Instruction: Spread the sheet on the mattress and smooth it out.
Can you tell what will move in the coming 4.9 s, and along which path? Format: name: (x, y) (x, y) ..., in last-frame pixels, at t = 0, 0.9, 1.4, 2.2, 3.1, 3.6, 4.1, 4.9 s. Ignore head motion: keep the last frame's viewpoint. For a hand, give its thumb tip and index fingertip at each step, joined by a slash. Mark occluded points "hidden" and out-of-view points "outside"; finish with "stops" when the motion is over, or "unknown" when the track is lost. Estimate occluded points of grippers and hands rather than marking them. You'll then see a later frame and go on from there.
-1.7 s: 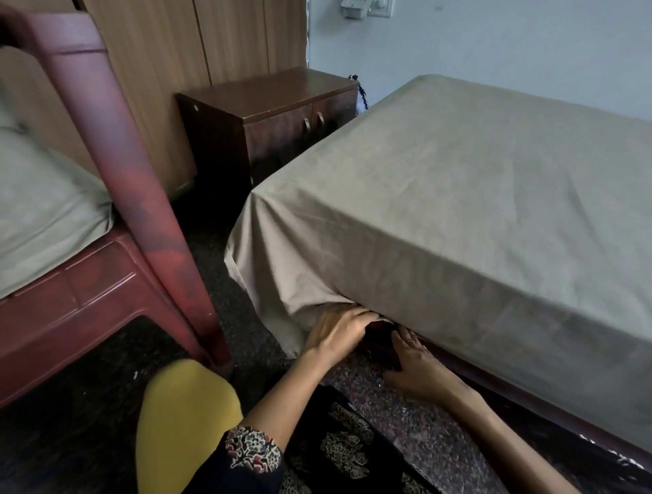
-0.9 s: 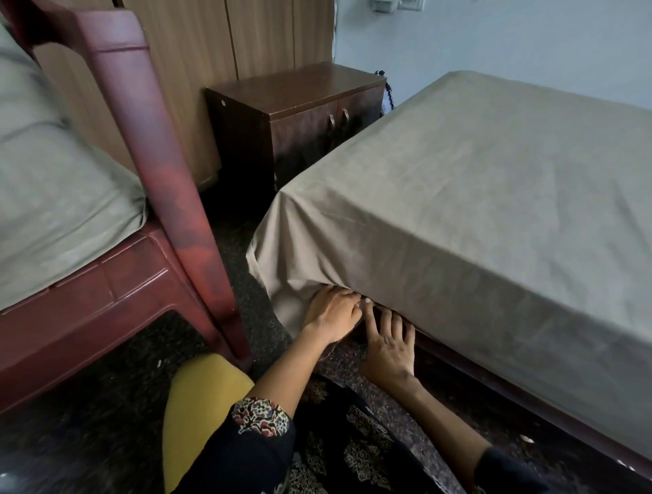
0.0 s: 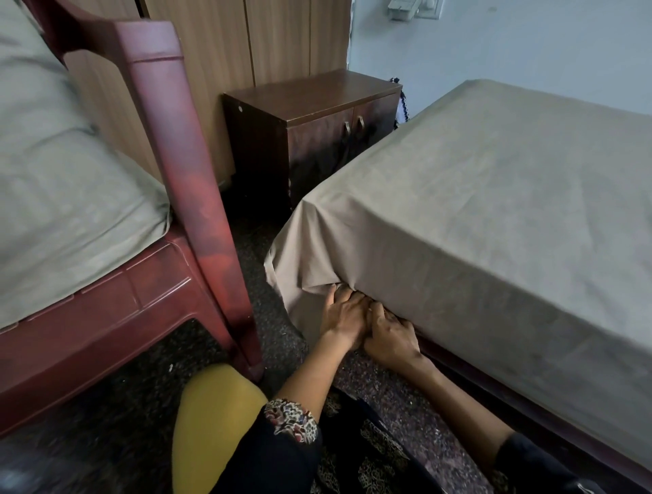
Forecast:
beige bed sheet: (499, 224) (500, 224) (488, 222) (477, 205) (480, 196) (481, 190) (483, 172) (482, 184)
left hand: (368, 318)/(372, 297) (340, 292)/(343, 276) (340, 298)/(343, 276) (289, 260)/(296, 241) (338, 230)/(343, 224) (318, 221)/(317, 228) (331, 225)/(331, 216) (334, 272)/(329, 244)
right hand: (364, 334)/(370, 310) (328, 322)/(345, 284) (347, 326)/(339, 294) (329, 245)/(313, 246) (347, 184)/(343, 188) (341, 184)/(339, 186) (345, 160)/(344, 171) (336, 182)/(329, 193)

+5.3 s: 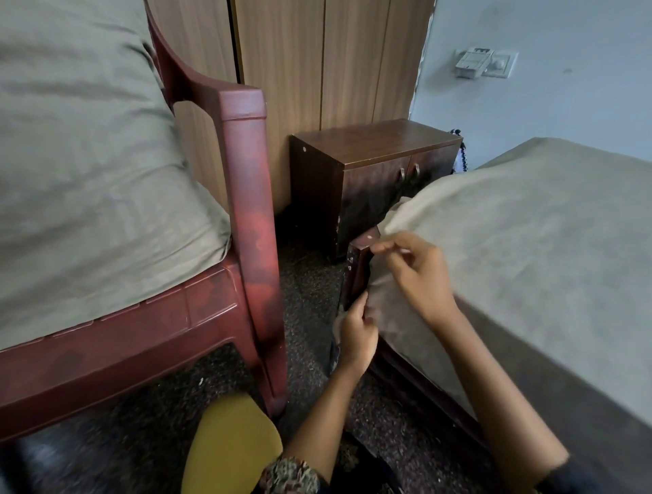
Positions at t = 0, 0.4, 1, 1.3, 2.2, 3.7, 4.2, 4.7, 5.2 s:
beige bed sheet: (530, 275) (526, 278) (525, 283) (524, 278) (516, 284) (523, 288) (523, 284) (526, 278) (534, 283)
left hand: (367, 319)/(368, 292) (372, 341)/(374, 322) (323, 336)/(342, 323) (315, 340)/(332, 326) (333, 356)/(347, 334) (363, 320)/(378, 296) (365, 312)/(368, 285) (378, 287)/(379, 255) (383, 256)/(390, 224)
right hand: (391, 256)/(370, 254) (396, 363)/(376, 345) (359, 357)/(353, 324) (326, 330)/(363, 304) (349, 335)/(359, 321) (363, 386)/(362, 333) (361, 388)/(360, 344) (366, 395)/(360, 372) (364, 390)/(353, 360)

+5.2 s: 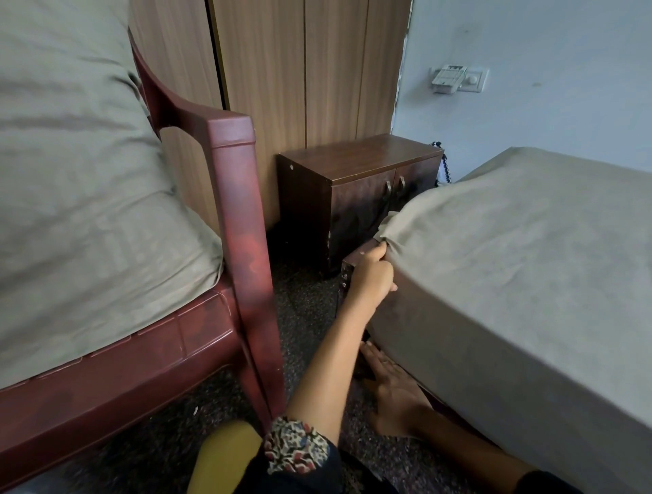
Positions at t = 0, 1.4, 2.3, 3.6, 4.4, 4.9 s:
beige bed sheet: (525, 290) outside stops
left hand: (377, 271)/(382, 239) (409, 410)/(390, 358) unknown
right hand: (367, 409)/(353, 377) (391, 411)/(380, 358) unknown

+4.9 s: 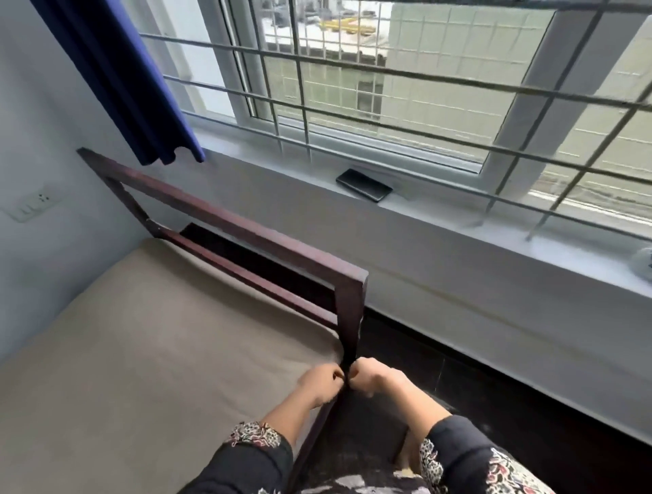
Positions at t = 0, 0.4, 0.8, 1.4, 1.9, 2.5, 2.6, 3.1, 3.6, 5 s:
beige bed sheet: (143, 382) (143, 382) (143, 382) (143, 382) (143, 382) (285, 338) (286, 336) (293, 338) (292, 335) hidden
left hand: (341, 379)/(345, 379) (400, 314)/(394, 309) (385, 252)/(382, 250) (339, 255)/(337, 258) (340, 300)/(333, 307) (342, 334)/(336, 347) (345, 332)/(337, 345) (348, 327)/(340, 336) (340, 329)/(328, 341) unknown
right hand: (354, 381)/(355, 390) (393, 308)/(396, 314) (381, 252)/(384, 257) (333, 252)/(339, 258) (338, 302)/(343, 307) (334, 339)/(335, 345) (333, 340)/(336, 340) (335, 334)/(339, 336) (332, 324)/(330, 324) unknown

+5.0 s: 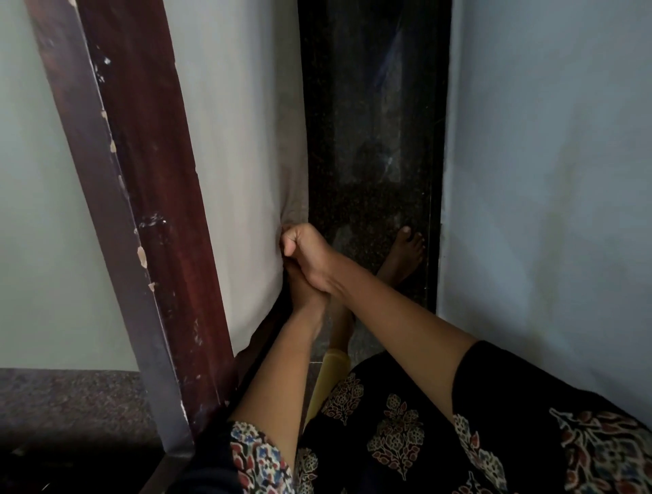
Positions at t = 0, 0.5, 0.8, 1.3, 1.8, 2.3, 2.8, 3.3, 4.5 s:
beige bed sheet: hidden hidden (246, 170) (244, 158) (249, 142) (235, 145) (235, 143) (233, 130) (228, 109)

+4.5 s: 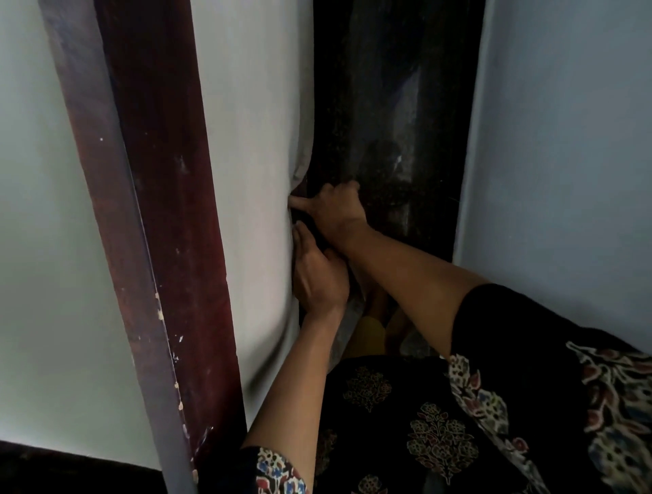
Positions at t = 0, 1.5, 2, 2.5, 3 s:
beige bed sheet: (255, 204) (253, 127) (243, 112) (243, 46) (247, 35)
left hand: (323, 246)/(292, 218) (317, 199)/(298, 164) (308, 158)/(279, 134) (337, 101)/(334, 105) (327, 112)/(316, 83)
right hand: (299, 211)/(291, 188) (342, 133)/(294, 119) (309, 145)/(290, 120) (324, 85)/(290, 54) (313, 62)/(294, 57)

